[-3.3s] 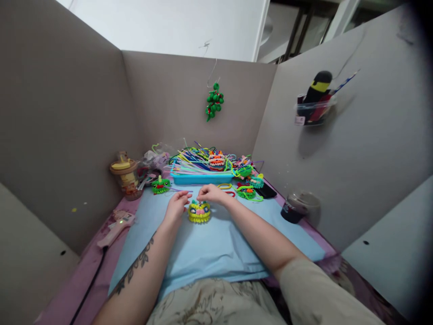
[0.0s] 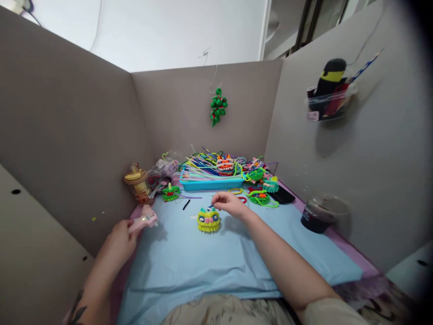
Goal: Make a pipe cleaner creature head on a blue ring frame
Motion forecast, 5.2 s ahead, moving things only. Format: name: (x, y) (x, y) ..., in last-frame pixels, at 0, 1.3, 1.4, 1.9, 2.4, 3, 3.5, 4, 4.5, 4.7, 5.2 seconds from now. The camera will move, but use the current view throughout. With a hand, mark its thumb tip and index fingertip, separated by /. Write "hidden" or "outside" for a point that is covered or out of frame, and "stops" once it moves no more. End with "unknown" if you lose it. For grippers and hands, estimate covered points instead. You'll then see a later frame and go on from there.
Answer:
pink hot glue gun: (144, 221) (196, 234) (197, 233) (196, 234) (196, 235) (196, 234) (165, 226) (152, 233) (140, 239) (137, 240) (129, 245)
left hand: (139, 229)/(136, 228) (186, 242)/(192, 229) (189, 243)/(193, 228) (189, 241)/(192, 233) (191, 241)/(192, 237) (189, 242)/(192, 235) (155, 235)/(160, 225) unknown

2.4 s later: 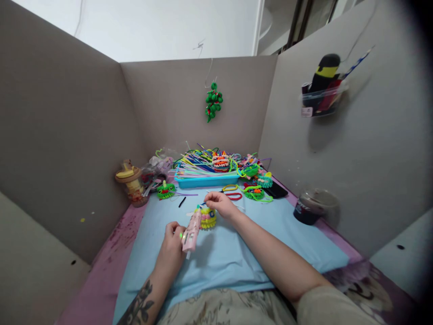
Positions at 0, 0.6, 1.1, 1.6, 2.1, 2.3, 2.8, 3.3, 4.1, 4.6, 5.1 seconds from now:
pink hot glue gun: (192, 232) (193, 231) (160, 225) (147, 232) (134, 239) (131, 241) (122, 246) stops
left hand: (187, 239)/(188, 235) (186, 240)/(189, 233) (150, 235)/(154, 224) unknown
right hand: (205, 204)/(206, 202) (205, 204)/(206, 203) (210, 196)/(210, 195) (205, 198)/(204, 201) (206, 202)/(204, 203) (206, 203)/(204, 204) (205, 203)/(204, 204) stops

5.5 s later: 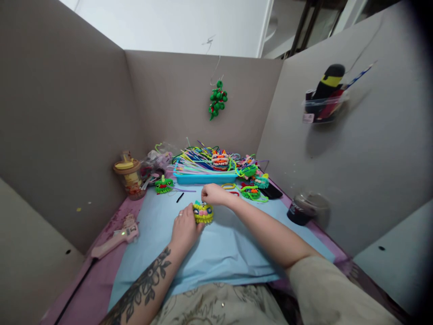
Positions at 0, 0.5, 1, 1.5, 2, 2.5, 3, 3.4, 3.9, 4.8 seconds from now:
yellow pipe cleaner creature head: (203, 213) (203, 214) (203, 214) (203, 214) (203, 213) (203, 213) (203, 213) (203, 213) (203, 206) (194, 201)
small dark pipe cleaner piece: (204, 203) hidden hidden hidden hidden (203, 202) (203, 201) (203, 201) (202, 194) (195, 189)
left hand: (200, 223)/(194, 205) (201, 224)/(194, 205) (200, 223)/(194, 205) (201, 224)/(194, 205) (200, 224)/(195, 205) (200, 224)/(195, 206) (200, 224)/(194, 205) (191, 221)/(189, 203) (195, 213)/(187, 199) (188, 209)/(186, 197)
right hand: (205, 199)/(203, 200) (206, 200)/(204, 201) (205, 200)/(204, 201) (204, 199)/(203, 200) (204, 200)/(203, 201) (203, 198)/(200, 198) (204, 195)/(201, 190) (216, 226)/(211, 195) (207, 220)/(211, 185) (205, 211)/(203, 193)

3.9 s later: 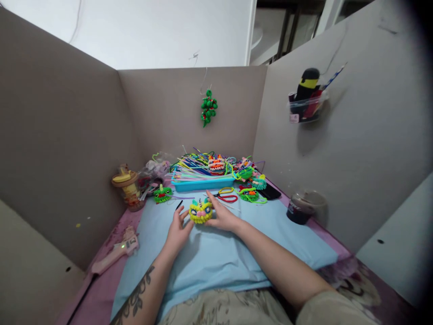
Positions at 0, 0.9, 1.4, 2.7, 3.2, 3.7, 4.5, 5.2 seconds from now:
yellow pipe cleaner creature head: (201, 212) (192, 208) (195, 214) (194, 209) stops
small dark pipe cleaner piece: (200, 200) (192, 196) hidden (192, 199) stops
purple pipe cleaner: (185, 198) (185, 198) (185, 198) hidden (196, 209) (194, 215) (194, 217) (195, 206)
thin white stick: hidden (229, 206) (229, 206) (229, 206) (229, 206) (229, 206) (229, 206) (217, 200)
left hand: (193, 221)/(185, 207) (186, 217)/(183, 205) (191, 222)/(189, 211) (186, 186)/(186, 187) (193, 214)/(195, 216) (186, 217)/(185, 217) (184, 215)/(184, 215) (191, 208)/(194, 209)
right hand: (206, 226)/(207, 191) (202, 218)/(200, 200) (205, 221)/(203, 210) (211, 222)/(208, 217) (211, 212)/(207, 210) (205, 214)/(206, 215) (204, 216)/(206, 217) (222, 203)/(221, 200)

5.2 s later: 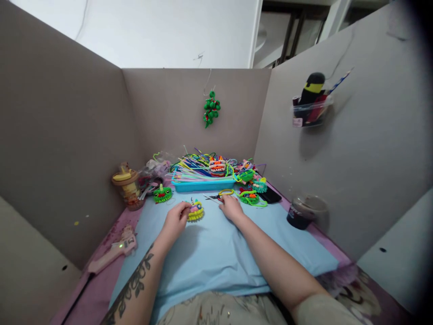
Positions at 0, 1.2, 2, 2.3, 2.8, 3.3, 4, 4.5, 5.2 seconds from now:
purple pipe cleaner: (195, 208) (198, 211) (174, 260) (170, 256) (166, 262) (167, 255) (178, 227) (179, 228) (173, 250)
thin white stick: (217, 201) (200, 211) (182, 226) (161, 220) (161, 224) (170, 222) (173, 223) (175, 223) (171, 223)
left hand: (190, 210)/(193, 210) (200, 211)/(201, 213) (187, 233)/(188, 230) (181, 226)/(182, 223) (179, 225)/(181, 228) (179, 225)/(180, 229) (181, 226)/(184, 226) stops
right hand: (221, 205)/(221, 202) (202, 213)/(199, 210) (193, 227)/(185, 226) (182, 222)/(177, 223) (184, 227)/(177, 226) (182, 227)/(178, 226) (182, 224)/(181, 224) (183, 223)/(182, 223) (184, 224)/(185, 225)

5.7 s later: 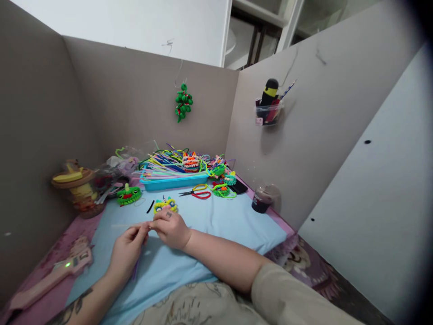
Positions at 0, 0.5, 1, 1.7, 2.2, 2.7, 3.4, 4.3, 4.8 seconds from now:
purple pipe cleaner: (137, 261) (147, 226) (150, 225) (151, 228) (152, 226) (146, 254) (137, 256) (151, 227) (152, 227)
thin white stick: (129, 225) (127, 225) (137, 223) (140, 224) (140, 224) (135, 226) (136, 226) (143, 224) (143, 226)
left hand: (149, 225)/(149, 236) (148, 226)/(149, 226) (152, 226)/(150, 224) (154, 227)/(155, 223) (155, 229)/(157, 226) (152, 228)/(156, 228) (149, 225)/(151, 230) (152, 228)/(153, 225) (152, 228)/(153, 227)
right hand: (152, 227)/(149, 229) (151, 229)/(146, 224) (153, 221)/(150, 221) (156, 219)/(153, 220) (156, 220)/(154, 222) (155, 225)/(149, 226) (155, 230)/(146, 236) (155, 223)/(153, 224) (154, 225)/(153, 227)

